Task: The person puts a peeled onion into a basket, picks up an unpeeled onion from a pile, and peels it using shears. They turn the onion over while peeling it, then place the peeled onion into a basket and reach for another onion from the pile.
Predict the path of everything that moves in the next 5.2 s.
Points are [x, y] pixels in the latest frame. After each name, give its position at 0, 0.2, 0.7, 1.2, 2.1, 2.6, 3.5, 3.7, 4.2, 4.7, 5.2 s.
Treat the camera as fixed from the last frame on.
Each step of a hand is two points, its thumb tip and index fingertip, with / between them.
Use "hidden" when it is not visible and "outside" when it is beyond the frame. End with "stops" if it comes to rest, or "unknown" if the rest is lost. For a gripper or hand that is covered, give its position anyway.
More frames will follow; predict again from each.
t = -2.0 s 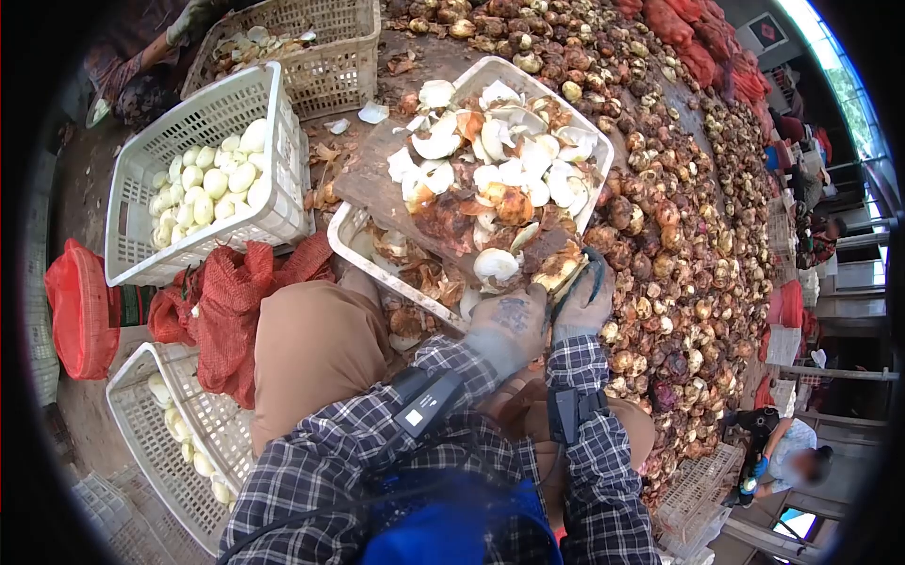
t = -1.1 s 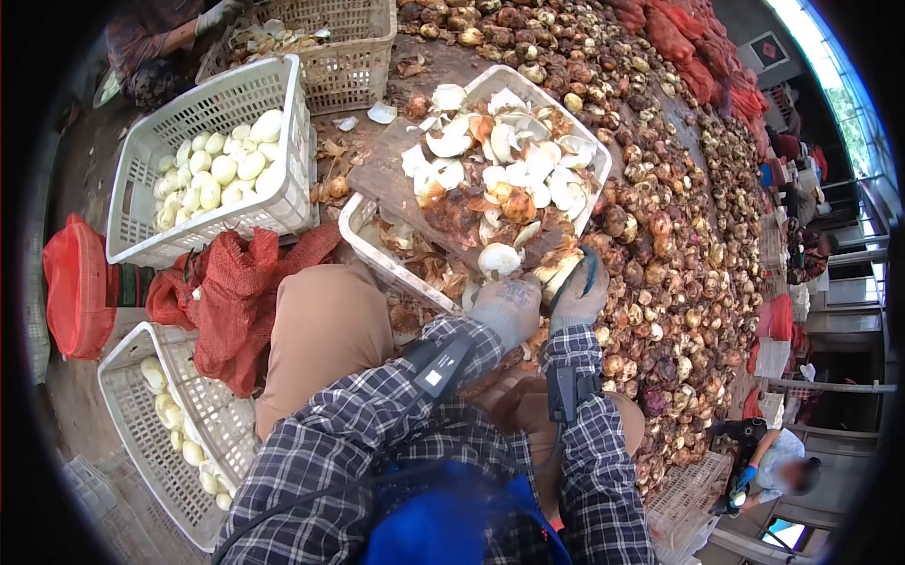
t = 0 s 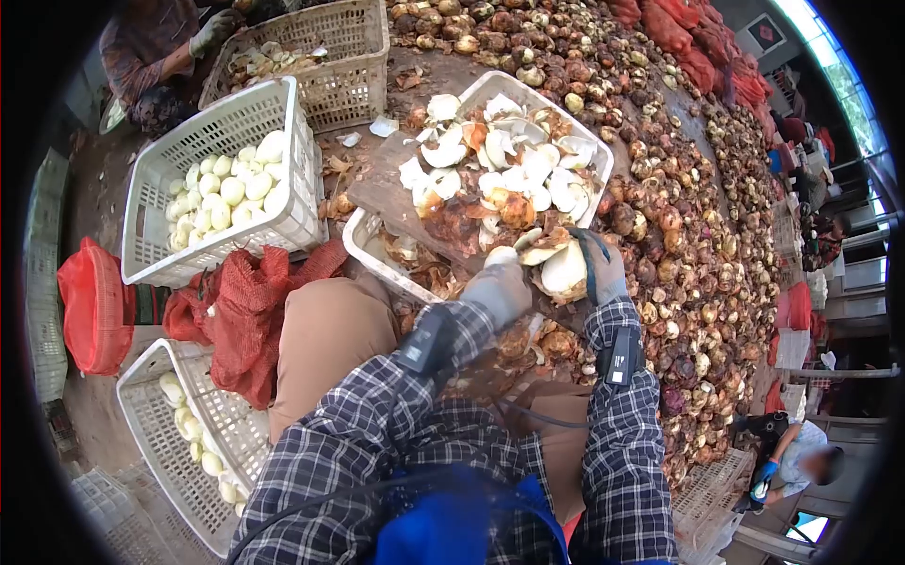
large white onion: [564, 271] [562, 280] [565, 290] [570, 312] [567, 269] [562, 273] [552, 282] [551, 285] [556, 278] [553, 273] [564, 289]
wooden-handled knife: [520, 249] [503, 271] [520, 213] [540, 267] [548, 260] hidden hidden hidden hidden hidden [530, 285]
left hand: [523, 289]/[511, 278] [527, 258]/[525, 260] [545, 235]/[535, 218] [560, 274]/[557, 268] [566, 286]/[544, 224] [578, 259]/[570, 213] [527, 322]/[521, 291] [532, 316]/[520, 291] [518, 338]/[506, 306] [507, 319]/[496, 294] [514, 314]/[503, 297]
right hand: [583, 239]/[572, 232] [583, 254]/[576, 238] [570, 290]/[587, 245] [595, 301]/[598, 287] [587, 274]/[588, 257] [579, 278]/[584, 264] [554, 299]/[577, 270] [550, 300]/[575, 267] [562, 293]/[582, 270] [562, 288]/[578, 265] [592, 307]/[594, 292]

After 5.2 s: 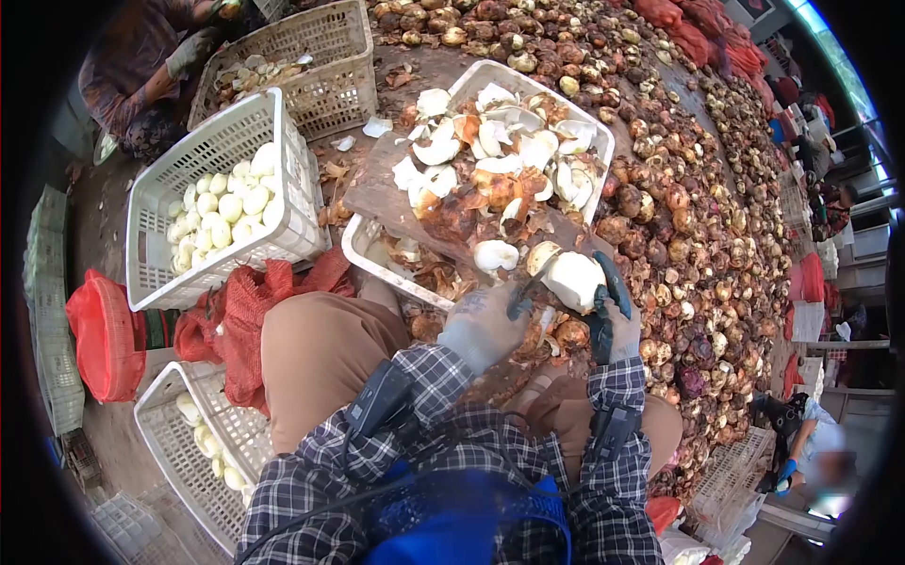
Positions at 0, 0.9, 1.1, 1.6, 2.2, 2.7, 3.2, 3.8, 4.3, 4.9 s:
large white onion: [573, 280] [570, 286] [575, 289] [571, 289] [558, 268] [543, 250] [547, 274] [574, 251] [610, 282] [619, 289]
wooden-handled knife: [536, 280] [536, 270] [544, 276] [545, 264] [524, 305] [518, 310] [508, 303] [508, 242] [548, 230] [517, 227]
left hand: [522, 311]/[510, 293] [565, 307]/[541, 273] [566, 305]/[541, 265] [566, 289]/[562, 283] [516, 242]/[556, 253] [478, 231]/[543, 230] [498, 249]/[526, 242] [552, 273]/[533, 235] [594, 282]/[576, 258] [545, 263]/[535, 229]
right hand: [602, 297]/[604, 280] [583, 307]/[591, 274] [582, 313]/[593, 280] [591, 309]/[593, 282] [624, 303]/[625, 262] [592, 287]/[609, 240] [588, 292]/[601, 253] [577, 303]/[606, 241] [655, 306]/[611, 260] [671, 307]/[613, 256]

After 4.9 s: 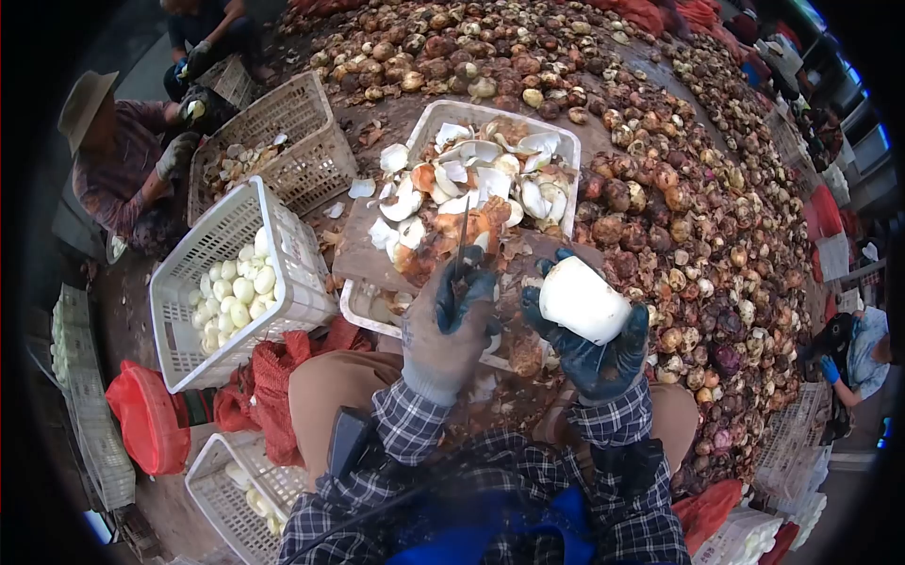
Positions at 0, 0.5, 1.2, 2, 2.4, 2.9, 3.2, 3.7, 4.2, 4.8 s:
large white onion: [583, 299] [595, 316] [605, 305] [597, 297] [607, 298] [605, 289] [382, 334] hidden hidden hidden
wooden-handled knife: [460, 268] [536, 364] [551, 365] [538, 345] [544, 340] [448, 303] [447, 301] [446, 299] [445, 296] [463, 271]
heap of onion peels: [445, 226] [445, 226] [445, 226] [445, 226] [445, 226] [445, 226] [445, 226] [445, 226] [445, 226] [486, 158]
left hand: [491, 295]/[482, 264] [506, 403]/[529, 349] [517, 408]/[540, 350] [516, 374]/[519, 317] [520, 386]/[529, 327] [477, 327]/[479, 301] [450, 311]/[455, 303] [411, 348]/[417, 343] [479, 324]/[447, 302] [504, 204]/[483, 204]
right hand: [637, 305]/[574, 266] [598, 359]/[610, 251] [643, 335]/[611, 264] [620, 324]/[610, 275] [630, 335]/[625, 262] [673, 298]/[603, 251] [403, 321]/[351, 294] [186, 426]/[185, 347] [577, 315]/[602, 301] [517, 212]/[527, 201]

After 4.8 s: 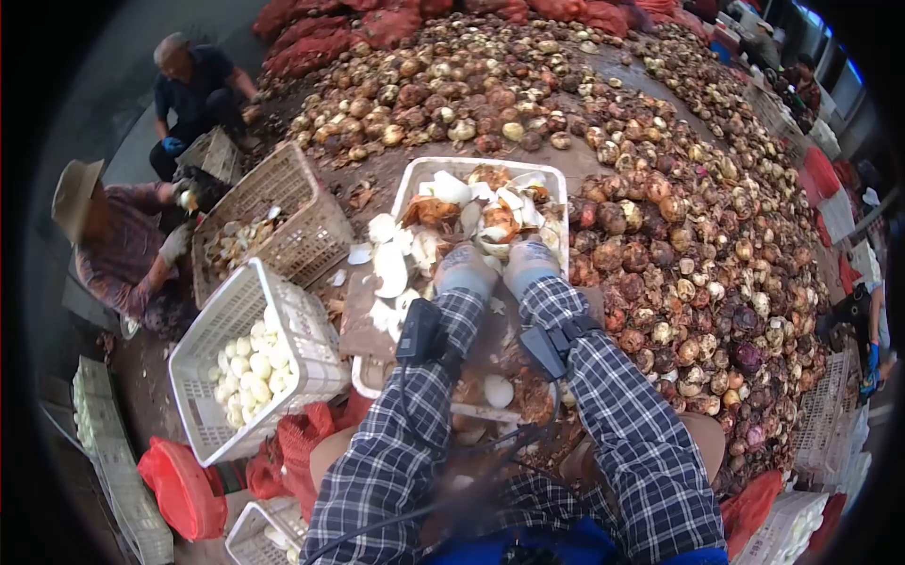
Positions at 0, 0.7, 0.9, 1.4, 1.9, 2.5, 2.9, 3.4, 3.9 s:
wooden-handled knife: [461, 338] [476, 308] [495, 311] [507, 298] [501, 303] [497, 292] [508, 366] [496, 322] [492, 360]
brown unpeeled onion: hidden hidden hidden hidden [660, 199] [546, 337] [539, 349] [531, 337] [538, 334]
left hand: [493, 263]/[473, 264] [479, 328]/[471, 317] [505, 330]/[498, 327] [524, 311]/[521, 316] [517, 315]/[515, 317] [509, 310]/[503, 309] [510, 399]/[499, 357] [510, 355]/[481, 320] [499, 391]/[480, 354]
right hand: [509, 266]/[518, 252] [647, 265]/[656, 258] [710, 283]/[720, 271] [669, 235]/[695, 228] [649, 209]/[668, 196] [548, 362]/[544, 298] [533, 375]/[540, 317] [525, 370]/[526, 309] [529, 364]/[534, 310]

